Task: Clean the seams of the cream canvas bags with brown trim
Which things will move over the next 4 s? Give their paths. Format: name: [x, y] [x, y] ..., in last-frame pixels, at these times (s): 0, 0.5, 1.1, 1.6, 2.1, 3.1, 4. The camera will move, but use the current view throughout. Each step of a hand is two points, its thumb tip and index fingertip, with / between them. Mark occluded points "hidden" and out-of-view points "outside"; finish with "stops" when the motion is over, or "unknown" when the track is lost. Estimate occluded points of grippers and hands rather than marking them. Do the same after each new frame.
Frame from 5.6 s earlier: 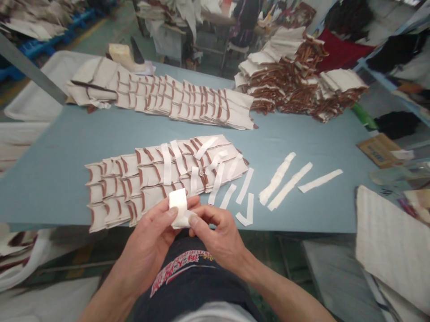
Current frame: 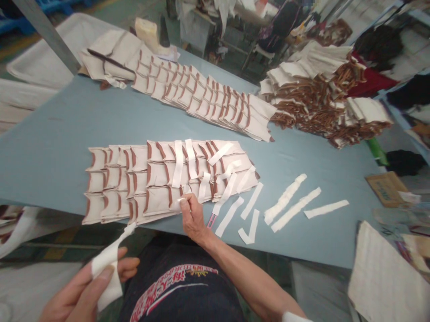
white fabric tape bundle: hidden hidden [121, 261] [157, 258] [170, 286] [205, 289] [224, 278]
right hand: [183, 199]/[179, 204] [140, 221]/[145, 209] [179, 230]/[177, 214] [172, 277]/[160, 285] [186, 299]/outside [229, 286]/[229, 304] [243, 273]/[243, 285]

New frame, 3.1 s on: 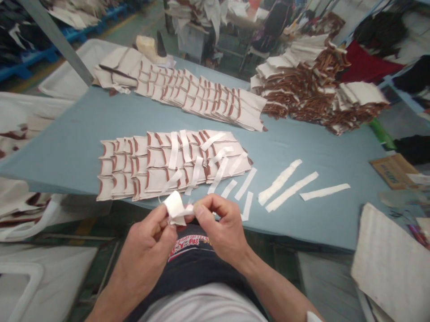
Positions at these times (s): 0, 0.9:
white fabric tape bundle: [176, 207] [193, 206]
right hand: [194, 206]/[195, 220] [201, 192]/[204, 205]

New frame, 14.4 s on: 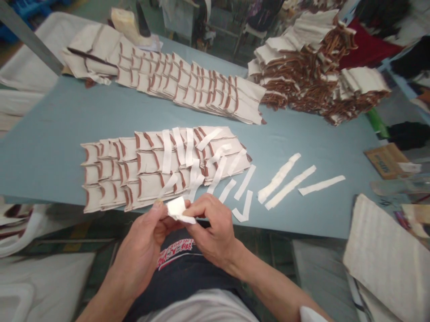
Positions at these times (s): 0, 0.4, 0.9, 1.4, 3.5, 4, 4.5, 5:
white fabric tape bundle: [177, 208] [191, 215] [198, 219] [224, 189] [217, 119] [244, 113] [267, 169] [256, 189]
white fabric strip: hidden hidden hidden hidden [187, 216] [149, 178] [102, 131] [133, 134]
left hand: [171, 200]/[186, 209] [188, 220]/[187, 219] [190, 222]/[189, 233] [186, 243]/[191, 247] [176, 244]/[178, 252] unknown
right hand: [183, 212]/[183, 223] [181, 223]/[198, 231] [205, 220]/[209, 229] [236, 180]/[230, 191] [219, 109]/[216, 117] [252, 88]/[257, 99] [267, 150]/[271, 179] [260, 177]/[257, 202]

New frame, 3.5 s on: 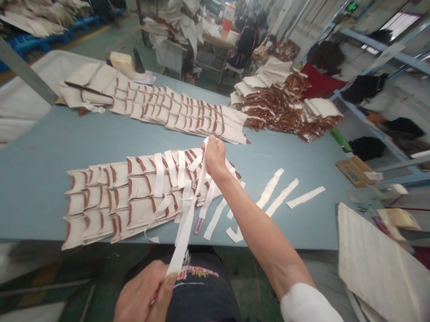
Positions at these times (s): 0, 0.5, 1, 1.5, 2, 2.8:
white fabric tape bundle: [206, 148] [230, 140] [252, 191] [245, 209] [217, 201] [179, 208]
white fabric strip: [181, 243] [145, 208] [104, 167] [128, 162] [139, 187] [139, 187]
right hand: [208, 137]/[206, 145] [234, 121]/[239, 130] [251, 175]/[257, 199] [247, 197]/[248, 221] [215, 188]/[219, 213] [183, 191]/[180, 211]

